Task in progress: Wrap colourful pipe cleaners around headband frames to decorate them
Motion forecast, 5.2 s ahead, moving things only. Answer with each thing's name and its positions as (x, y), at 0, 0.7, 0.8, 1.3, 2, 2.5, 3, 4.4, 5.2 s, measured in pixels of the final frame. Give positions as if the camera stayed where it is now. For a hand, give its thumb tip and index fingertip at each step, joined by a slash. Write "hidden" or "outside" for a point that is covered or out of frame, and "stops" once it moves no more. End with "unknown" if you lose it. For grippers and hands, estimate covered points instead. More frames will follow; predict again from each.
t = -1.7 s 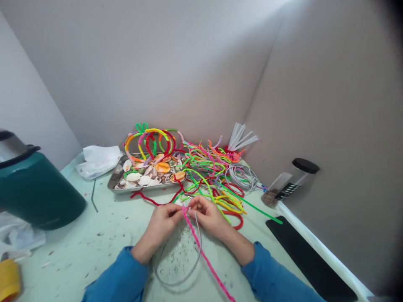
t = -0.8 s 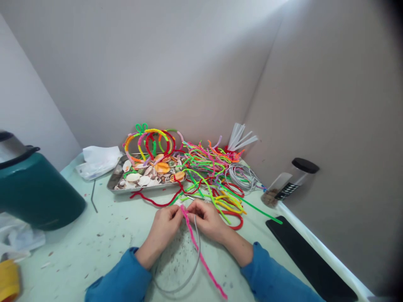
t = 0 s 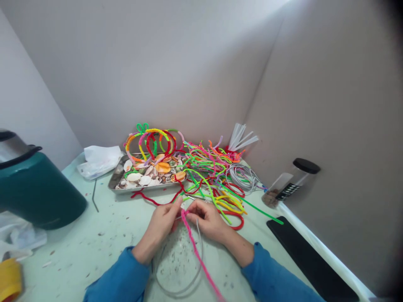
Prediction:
grey headband frame: (192, 284) (196, 278) (195, 279) (196, 282) (197, 284) (199, 282) (201, 262) stops
pink pipe cleaner: (198, 256) (186, 198) (196, 194) (170, 193) (165, 191) (163, 186) (167, 180) (172, 174) (189, 185)
left hand: (182, 198)/(181, 221) (189, 208)/(184, 220) (188, 208)/(183, 220) (189, 206)/(185, 214) (188, 206)/(185, 214) (183, 198)/(185, 217) (185, 195)/(185, 209) (186, 205)/(192, 204) (185, 205)/(189, 203)
right hand: (187, 214)/(188, 216) (188, 213)/(188, 213) (188, 213)/(188, 213) (187, 215)/(186, 214) (186, 216)/(187, 215) (188, 215)/(188, 215) (190, 209)/(191, 209) (192, 205)/(191, 205) (191, 205)/(192, 207)

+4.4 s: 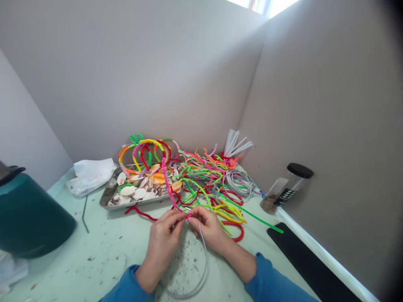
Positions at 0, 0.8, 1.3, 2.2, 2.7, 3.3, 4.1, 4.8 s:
grey headband frame: (200, 284) (200, 285) (201, 285) (203, 281) (210, 285) (199, 284) (185, 282) (196, 285)
pink pipe cleaner: (167, 186) (186, 196) (175, 189) (168, 191) (182, 194) (201, 183) (205, 191) (204, 190)
left hand: (183, 219)/(189, 217) (182, 219)/(186, 217) (183, 221)/(190, 216) (183, 217)/(187, 215) (189, 224)/(195, 224) (186, 217)/(187, 218) (186, 217)/(185, 215) (186, 216)/(187, 215)

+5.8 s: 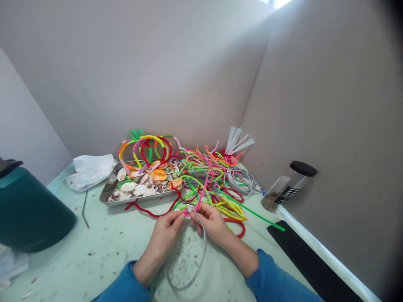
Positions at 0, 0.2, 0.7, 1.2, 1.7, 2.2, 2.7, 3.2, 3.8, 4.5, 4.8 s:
grey headband frame: (195, 277) (205, 286) (207, 287) (200, 285) (206, 287) (206, 287) (205, 287) (208, 288) (206, 286) (196, 281) (185, 281)
pink pipe cleaner: (205, 185) (198, 196) (204, 192) (199, 190) (184, 189) (184, 190) (187, 189) (198, 193) (200, 194) (203, 191) (211, 193)
left hand: (189, 214)/(191, 217) (191, 219)/(193, 227) (194, 226)/(198, 231) (189, 217)/(183, 232) (188, 217)/(186, 225) (190, 215)/(185, 227) (190, 213)/(186, 227) (188, 213)/(184, 212) (188, 218)/(192, 214) (181, 208)/(182, 207) (184, 209)/(185, 210)
right hand: (191, 213)/(193, 217) (189, 214)/(193, 219) (188, 219)/(192, 221) (191, 215)/(189, 212) (190, 216)/(189, 216) (189, 216)/(189, 215) (189, 217)/(189, 216) (189, 218)/(189, 217) (191, 214)/(191, 213) (190, 213)/(186, 214) (192, 213)/(188, 208)

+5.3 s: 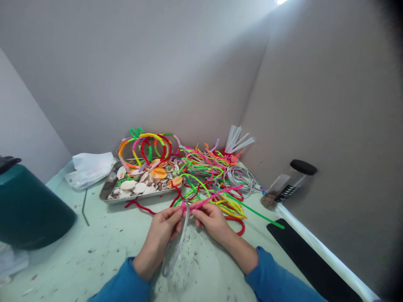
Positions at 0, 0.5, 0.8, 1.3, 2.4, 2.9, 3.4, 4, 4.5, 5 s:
grey headband frame: (174, 259) (155, 248) (148, 249) (138, 246) (210, 288) (204, 286) (197, 280) (207, 287) stops
pink pipe cleaner: (215, 195) (200, 184) (188, 185) (189, 188) (168, 196) (180, 195) stops
left hand: (186, 208)/(187, 216) (189, 213)/(190, 226) (193, 219)/(192, 229) (191, 219)/(195, 226) (197, 222)/(195, 230) (194, 220)/(191, 233) (193, 213)/(189, 227) (190, 212)/(184, 226) stops
right hand: (192, 210)/(189, 209) (194, 208)/(195, 211) (194, 210)/(192, 210) (193, 213)/(188, 213) (191, 216)/(191, 221) (191, 214)/(192, 218) (192, 211)/(192, 213) (190, 217)/(191, 216) (189, 220)/(188, 213) (189, 218)/(188, 217)

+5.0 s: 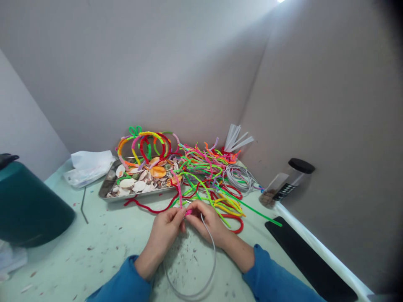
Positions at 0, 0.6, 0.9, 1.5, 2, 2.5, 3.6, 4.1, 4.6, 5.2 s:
grey headband frame: (208, 284) (209, 272) (210, 272) (210, 276) (204, 271) (210, 283) (169, 245) (157, 244) stops
pink pipe cleaner: (180, 192) (182, 188) (182, 188) (184, 188) (185, 186) (192, 182) (211, 193) (205, 184) (200, 183) (198, 181)
left hand: (188, 209)/(185, 225) (183, 215)/(189, 206) (183, 215)/(189, 208) (185, 216)/(194, 209) (181, 207)/(183, 201) (188, 215)/(194, 212) (188, 209)/(185, 222) (189, 213)/(188, 222) stops
right hand: (188, 216)/(187, 214) (192, 209)/(192, 210) (192, 209)/(192, 210) (191, 211)/(192, 211) (193, 209)/(187, 208) (195, 206)/(193, 208) (191, 209)/(190, 210) (192, 209)/(193, 211) (192, 209)/(192, 208) (193, 209)/(193, 207)

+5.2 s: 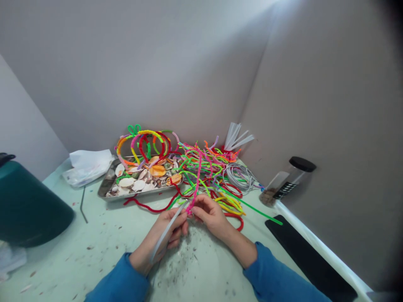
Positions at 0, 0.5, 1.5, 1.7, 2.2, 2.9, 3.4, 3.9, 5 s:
grey headband frame: (157, 244) (186, 253) (208, 281) (209, 281) (203, 281) (206, 283) (213, 286) stops
pink pipe cleaner: (198, 180) (184, 187) (202, 195) (204, 202) (188, 184) (181, 191) (176, 188) (172, 187) (164, 189)
left hand: (190, 213)/(188, 221) (196, 219)/(192, 230) (193, 216)/(191, 224) (190, 216)/(191, 220) (190, 214)/(187, 229) (190, 211)/(186, 222) (186, 210)/(183, 227) (187, 214)/(185, 224) (188, 211)/(186, 219)
right hand: (193, 209)/(193, 206) (190, 215)/(190, 215) (191, 210)/(190, 211) stops

